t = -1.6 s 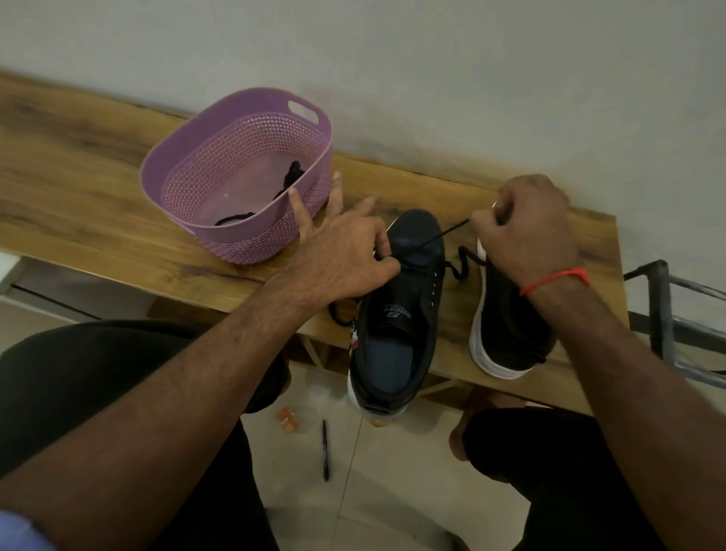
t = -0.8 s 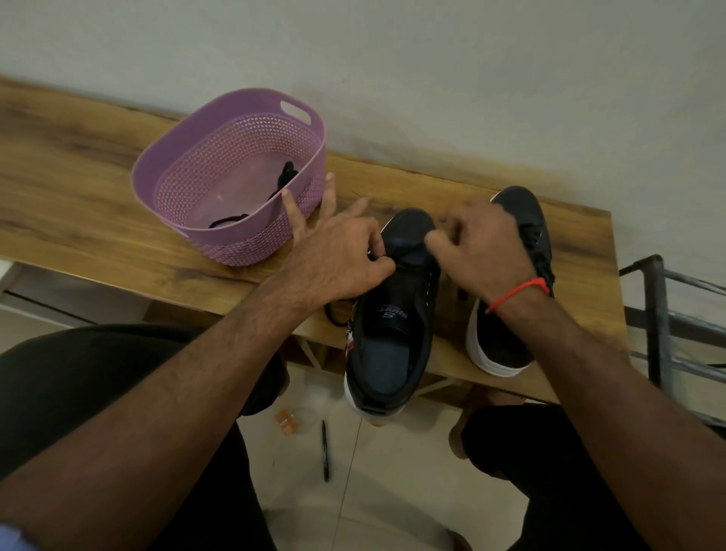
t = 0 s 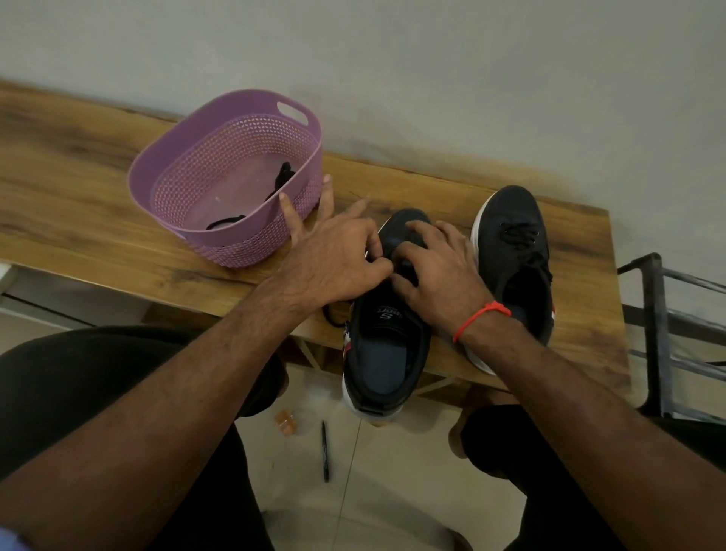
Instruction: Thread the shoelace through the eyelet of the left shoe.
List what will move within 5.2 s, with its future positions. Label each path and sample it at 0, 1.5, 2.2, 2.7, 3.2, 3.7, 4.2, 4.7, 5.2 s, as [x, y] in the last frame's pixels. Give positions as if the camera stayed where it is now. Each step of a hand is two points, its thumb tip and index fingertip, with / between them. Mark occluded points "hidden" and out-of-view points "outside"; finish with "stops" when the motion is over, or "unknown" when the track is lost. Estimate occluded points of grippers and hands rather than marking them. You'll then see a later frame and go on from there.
black shoelace: [396, 259] [420, 228] [422, 227] [418, 228] [415, 222] [411, 220] [403, 217] stops
left hand: [383, 265]/[375, 262] [378, 259]/[366, 252] [372, 259]/[400, 229] [397, 272]/[406, 264] [392, 223]/[388, 218] [415, 244]/[406, 220] [402, 235]/[397, 230] [401, 231]/[394, 222] [398, 246]/[397, 236]
right hand: [388, 275]/[394, 253] [415, 260]/[426, 263] [423, 256]/[434, 261] [414, 256]/[423, 259] [415, 247]/[417, 242] [405, 217]/[407, 219] [406, 271]/[401, 220] [414, 234]/[411, 232] [396, 251]/[400, 225]

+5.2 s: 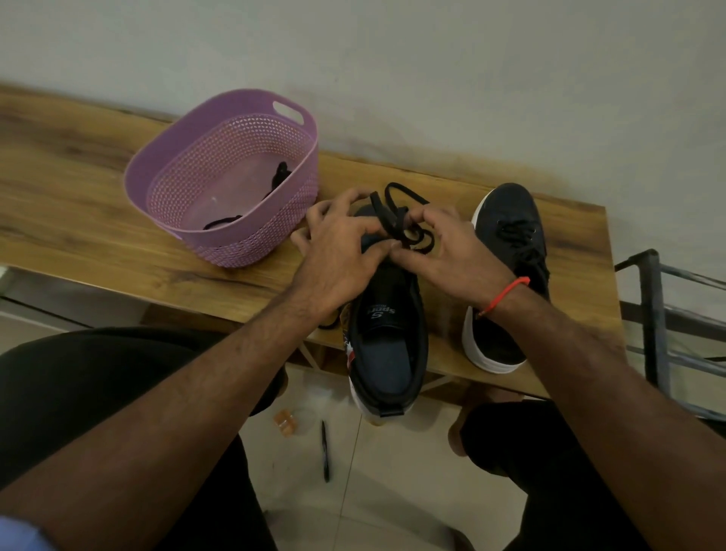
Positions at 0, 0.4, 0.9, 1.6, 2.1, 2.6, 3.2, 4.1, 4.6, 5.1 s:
black shoelace: [398, 220] [390, 212] [389, 206] [402, 210] [401, 228] [389, 208] [385, 226] [389, 227] [380, 231] [387, 244]
left hand: [395, 246]/[394, 235] [379, 194]/[374, 197] [375, 197]/[370, 190] [385, 215]/[386, 207] [394, 252]/[395, 243] [371, 176]/[369, 173] [391, 248]/[393, 238] [392, 260]/[376, 231] [377, 252]/[369, 257] [378, 256]/[366, 260]
right hand: [393, 250]/[397, 225] [410, 271]/[394, 210] [405, 242]/[409, 240] [411, 247]/[409, 239] [392, 247]/[395, 227] [409, 257]/[402, 244] [389, 247]/[389, 221] [428, 261]/[389, 247] [410, 272]/[383, 232] [394, 262]/[400, 259]

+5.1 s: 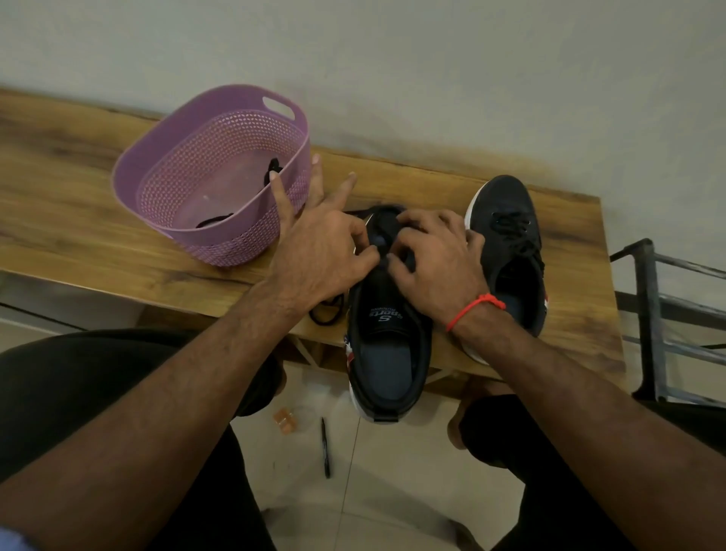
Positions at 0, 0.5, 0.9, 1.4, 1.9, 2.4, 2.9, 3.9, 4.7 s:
black shoelace: [380, 239] [380, 240] [389, 233] [396, 231] [389, 233] [386, 238] [384, 241] [402, 238] [410, 237]
right hand: [388, 256]/[394, 254] [384, 264]/[388, 252] [397, 248]/[403, 228] [404, 238]/[412, 221] [394, 249]/[399, 229] [383, 259]/[389, 236] [386, 258]/[392, 253] [414, 225]/[423, 223] [413, 227]/[421, 222]

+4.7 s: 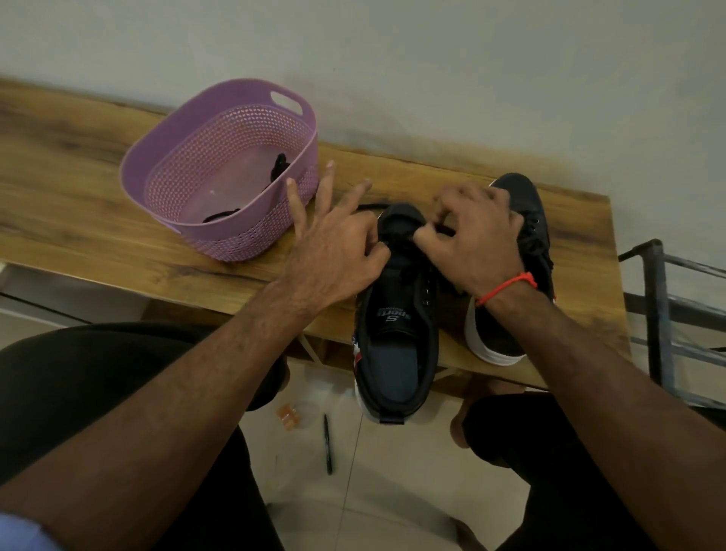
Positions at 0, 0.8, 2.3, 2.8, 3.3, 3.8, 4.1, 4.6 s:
black shoelace: [417, 235] [427, 235] [433, 211] [383, 217] [377, 184] [374, 174] [396, 223] [397, 204]
left hand: [379, 247]/[368, 252] [377, 247]/[367, 251] [396, 199]/[406, 219] [350, 162]/[350, 118] [352, 173]/[383, 133] [313, 124]/[399, 140] [363, 149]/[421, 253] [354, 147]/[415, 230]
right hand: [421, 225]/[429, 220] [421, 201]/[421, 210] [426, 203]/[441, 211] [400, 260]/[405, 269] [415, 237]/[428, 244] [411, 234]/[434, 250] [430, 179]/[436, 200] [441, 175]/[444, 198]

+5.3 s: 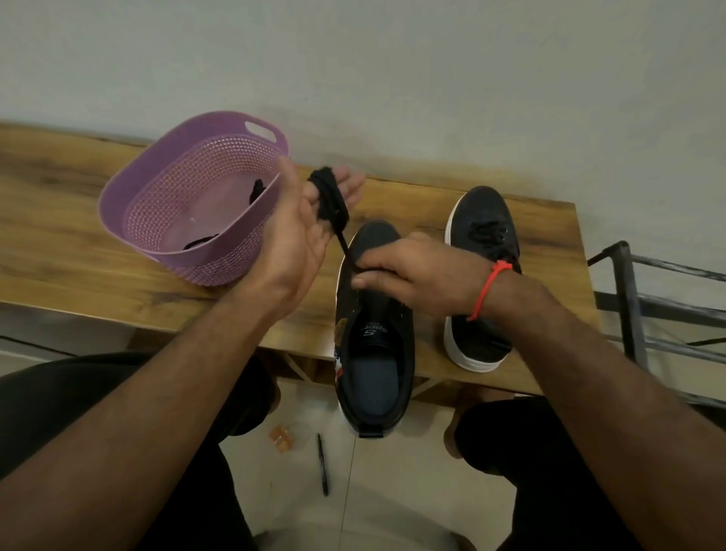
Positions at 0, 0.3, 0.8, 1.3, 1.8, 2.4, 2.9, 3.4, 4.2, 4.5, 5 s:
black shoelace: [331, 204] [354, 230] [368, 249] [361, 239] [356, 236] [359, 235] [366, 225] [371, 224] [369, 227] [354, 220] [313, 216]
left hand: [284, 166]/[353, 179] [308, 166]/[375, 240] [379, 207]/[395, 257] [363, 217]/[375, 240] [357, 205]/[367, 230] [361, 207]/[369, 232] [352, 218]/[353, 205] [354, 215]/[356, 206] [349, 221]/[353, 205] [331, 215]/[337, 204] [302, 226]/[301, 221]
right hand: [352, 277]/[373, 286] [391, 228]/[407, 244] [382, 203]/[395, 233] [378, 213]/[363, 236] [373, 221]/[355, 239] [373, 228]/[374, 249] [385, 217]/[383, 235] [391, 217]/[376, 216] [395, 218]/[379, 209] [390, 214]/[385, 193] [398, 211]/[392, 193]

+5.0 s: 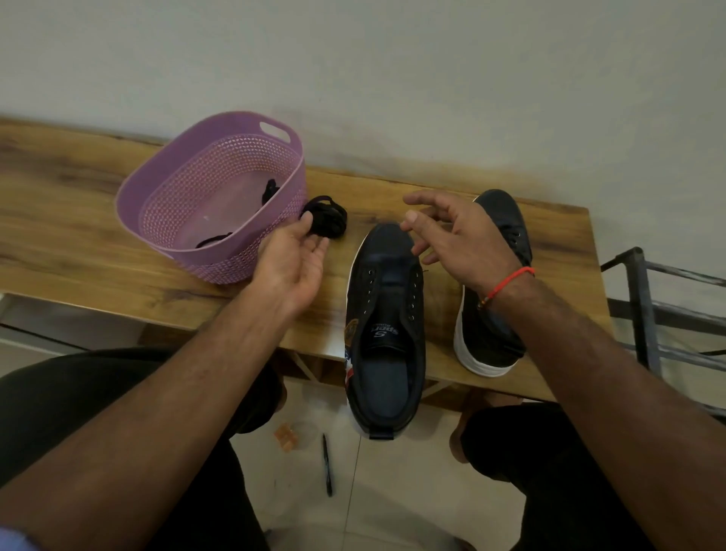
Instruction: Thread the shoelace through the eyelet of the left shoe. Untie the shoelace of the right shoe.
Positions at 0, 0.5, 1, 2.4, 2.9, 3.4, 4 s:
black sneaker with white sole: [386, 328] [386, 328] [386, 329] [392, 276] stops
black sneaker with white sole: [495, 283] [495, 283] [508, 285] [485, 308] [478, 307] stops
black shoelace tied in a bow: [512, 241] [515, 245] [518, 249] [499, 277] [495, 272] [490, 272] [487, 278]
left hand: [314, 226]/[313, 221] [400, 253]/[341, 209] [418, 322]/[387, 244] [478, 251]/[477, 248] [486, 314]/[472, 237] [467, 331]/[457, 224] [469, 332]/[453, 224]
right hand: [412, 213]/[405, 195] [427, 208]/[417, 189] [517, 229]/[521, 203] [513, 279]/[514, 278] [504, 267]/[503, 267] [509, 253]/[508, 259] [487, 284]/[486, 278]

